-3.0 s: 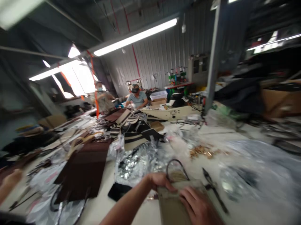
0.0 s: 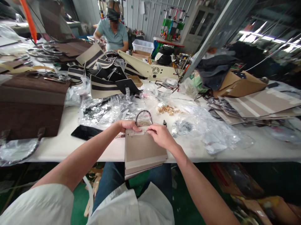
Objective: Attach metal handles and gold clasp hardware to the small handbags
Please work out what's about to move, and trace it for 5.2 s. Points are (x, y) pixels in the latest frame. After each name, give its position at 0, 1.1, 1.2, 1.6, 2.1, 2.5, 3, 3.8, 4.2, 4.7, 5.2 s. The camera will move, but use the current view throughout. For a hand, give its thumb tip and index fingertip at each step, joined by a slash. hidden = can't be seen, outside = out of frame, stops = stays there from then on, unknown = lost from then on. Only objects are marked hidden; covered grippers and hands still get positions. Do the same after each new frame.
dark metal hand tool: (165, 125) (165, 125) (165, 125) (165, 125) (167, 132) (168, 132) (165, 129) (153, 130) (155, 129) (155, 129) (152, 130)
right hand: (150, 132)/(146, 132) (148, 135)/(143, 131) (148, 135)/(143, 134) (149, 136)/(143, 138) (165, 122)/(163, 120) (164, 121)/(167, 122) (177, 112)/(174, 126) (160, 116)/(158, 127) (162, 114)/(161, 129) (162, 115)/(162, 130) (156, 118)/(157, 131)

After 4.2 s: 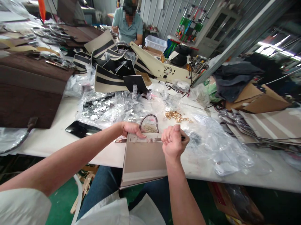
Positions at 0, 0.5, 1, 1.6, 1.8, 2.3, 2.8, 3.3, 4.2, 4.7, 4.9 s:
dark metal hand tool: (161, 139) (164, 140) (159, 138) (151, 137) (150, 139) (148, 136) (157, 142) (150, 140) (156, 141) (151, 147) (147, 146)
right hand: (174, 126)/(169, 142) (174, 126)/(169, 143) (165, 127)/(163, 142) (160, 129)/(159, 143) (162, 129)/(162, 144) (160, 127)/(160, 143) (170, 121)/(168, 138) (165, 117)/(164, 135) (167, 110)/(167, 129) (165, 128)/(161, 144) (163, 125)/(160, 141)

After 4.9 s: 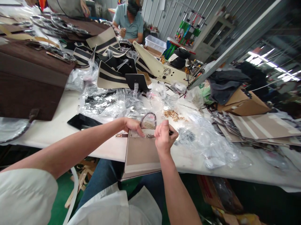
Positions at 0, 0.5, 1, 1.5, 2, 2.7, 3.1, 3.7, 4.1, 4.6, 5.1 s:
beige handbag with loop handle: (143, 153) (155, 154) (144, 155) (144, 153) (145, 154) (144, 153) (142, 153) (142, 152) (145, 152) (143, 152) (142, 153)
dark metal hand tool: (155, 136) (171, 130) (155, 132) (157, 136) (157, 137) (152, 131) (153, 137) (151, 135) (154, 129) (148, 132) (152, 135)
small silver clasp backing plate: (148, 136) (159, 135) (149, 135) stops
right hand: (168, 120)/(164, 135) (175, 107)/(171, 124) (164, 107)/(164, 124) (172, 125)/(167, 139) (172, 117)/(167, 134) (159, 102)/(161, 118) (165, 125)/(160, 140) (158, 121)/(155, 136) (167, 104)/(165, 122) (155, 110)/(155, 125) (165, 123)/(160, 137)

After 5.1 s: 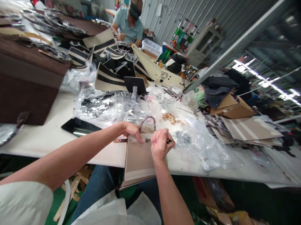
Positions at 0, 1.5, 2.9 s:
beige handbag with loop handle: (141, 159) (156, 169) (146, 144)
dark metal hand tool: (152, 141) (179, 135) (179, 135)
small silver clasp backing plate: (147, 140) (158, 155) (147, 140)
left hand: (143, 144)/(146, 142) (155, 163)/(151, 158) (129, 137)/(131, 132)
right hand: (166, 129)/(161, 143) (176, 156)/(169, 152) (162, 141)/(157, 140)

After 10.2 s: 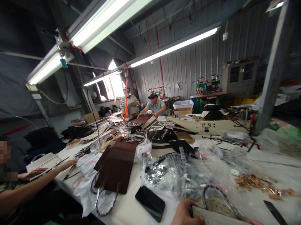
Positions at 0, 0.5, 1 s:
beige handbag with loop handle: (220, 219) (222, 221) outside

